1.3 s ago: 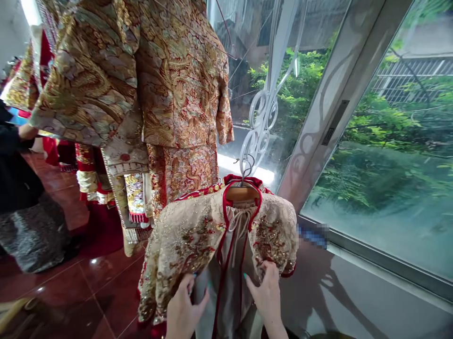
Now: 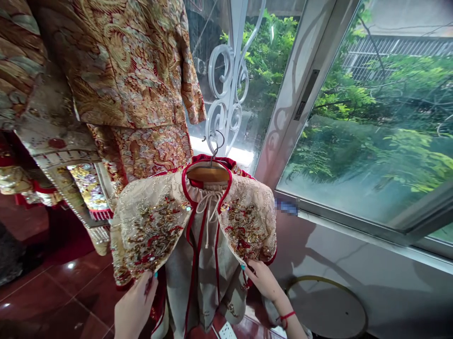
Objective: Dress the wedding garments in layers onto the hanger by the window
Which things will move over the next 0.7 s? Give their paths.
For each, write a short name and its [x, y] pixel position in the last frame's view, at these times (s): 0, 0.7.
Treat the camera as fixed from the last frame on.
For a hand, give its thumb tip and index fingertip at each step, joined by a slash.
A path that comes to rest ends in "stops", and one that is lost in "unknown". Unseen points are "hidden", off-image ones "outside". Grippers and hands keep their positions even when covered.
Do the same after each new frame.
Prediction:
cream sequined jacket with red trim: [198, 231] [200, 242]
left hand: [153, 281]/[151, 282] [211, 266]/[213, 270]
right hand: [245, 265]/[247, 276] [207, 289]/[199, 289]

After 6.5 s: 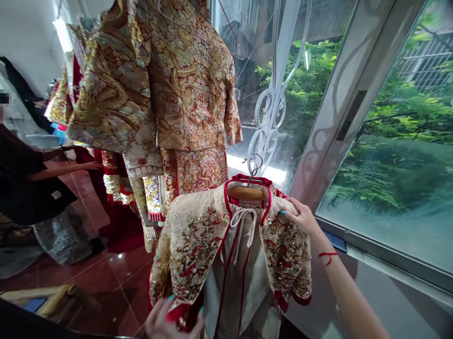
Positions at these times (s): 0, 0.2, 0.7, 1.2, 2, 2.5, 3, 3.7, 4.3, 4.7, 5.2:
left hand: [197, 295]/[178, 286] [198, 258]/[194, 246] [245, 273]/[251, 277] [233, 262]/[238, 263] [185, 292]/[182, 306] [178, 289]/[176, 295] [199, 320]/[197, 318] [229, 333]/[224, 330] [228, 336]/[222, 336] [227, 334]/[223, 319] [225, 333]/[218, 332]
right hand: [282, 210]/[282, 201] [281, 212]/[281, 203] [284, 217]/[281, 209] [291, 203]/[284, 206] [289, 313]/[291, 314] outside/[269, 337] outside/[230, 338] [236, 329]/[240, 316] [233, 331]/[235, 324] [233, 328]/[237, 316] [231, 325]/[233, 318]

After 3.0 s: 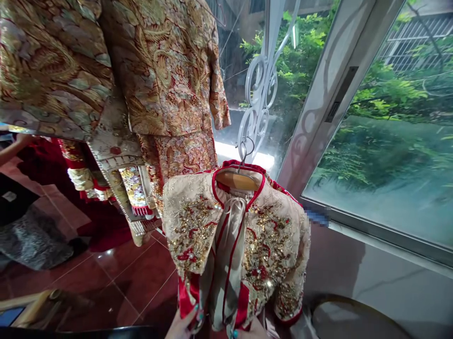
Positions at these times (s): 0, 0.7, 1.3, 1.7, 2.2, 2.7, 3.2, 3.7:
cream sequined jacket with red trim: [230, 247] [227, 241] [228, 241] [226, 238] stops
left hand: [197, 307]/[195, 305] [227, 315]/[222, 313] [226, 318]/[221, 318] [226, 316]/[220, 303] [224, 315]/[217, 314] [218, 312]/[210, 313] [217, 314]/[209, 321] [214, 308]/[212, 319]
right hand: [231, 333]/[228, 318] [234, 310]/[237, 297] [231, 313]/[232, 305] [230, 310]/[234, 298] [229, 307]/[230, 299] [226, 309]/[228, 301] [224, 312]/[227, 303] [226, 315]/[229, 300]

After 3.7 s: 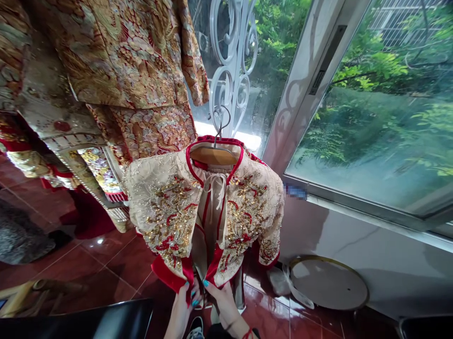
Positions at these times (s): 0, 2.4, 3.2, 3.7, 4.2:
left hand: [194, 279]/[194, 289] [203, 283]/[203, 287] [207, 284]/[205, 288] [206, 278]/[205, 280] [209, 268]/[210, 253]
right hand: [207, 284]/[211, 271] [208, 284]/[208, 290] [207, 259]/[211, 270] unknown

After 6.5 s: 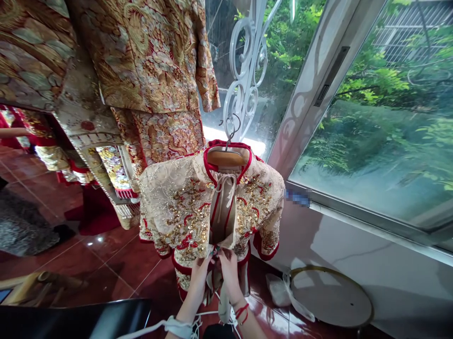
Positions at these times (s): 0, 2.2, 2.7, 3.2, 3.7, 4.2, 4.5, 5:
left hand: [213, 253]/[210, 255] [210, 253]/[210, 252] [204, 259]/[203, 265] [198, 262]/[197, 265] [210, 266]/[211, 265] [209, 271]/[214, 272] [209, 269]/[215, 265] [208, 251]/[206, 247]
right hand: [218, 250]/[218, 251] [217, 249]/[220, 247] [222, 257]/[220, 256] [241, 255]/[236, 253] [215, 248]/[214, 247] [213, 266]/[210, 277] [215, 251]/[212, 263] [210, 245]/[212, 261]

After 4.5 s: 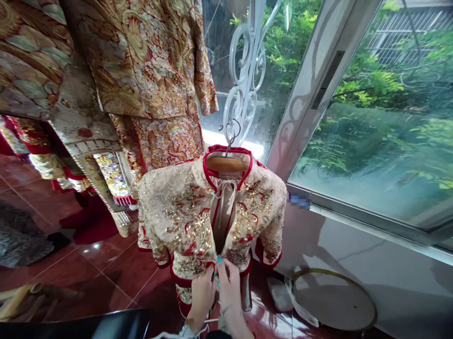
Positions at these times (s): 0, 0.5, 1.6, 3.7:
left hand: [212, 276]/[217, 271] [211, 258]/[208, 254] [211, 242]/[212, 247] unknown
right hand: [219, 258]/[215, 270] [214, 252]/[216, 268] [238, 181]/[234, 195] [252, 243]/[248, 246]

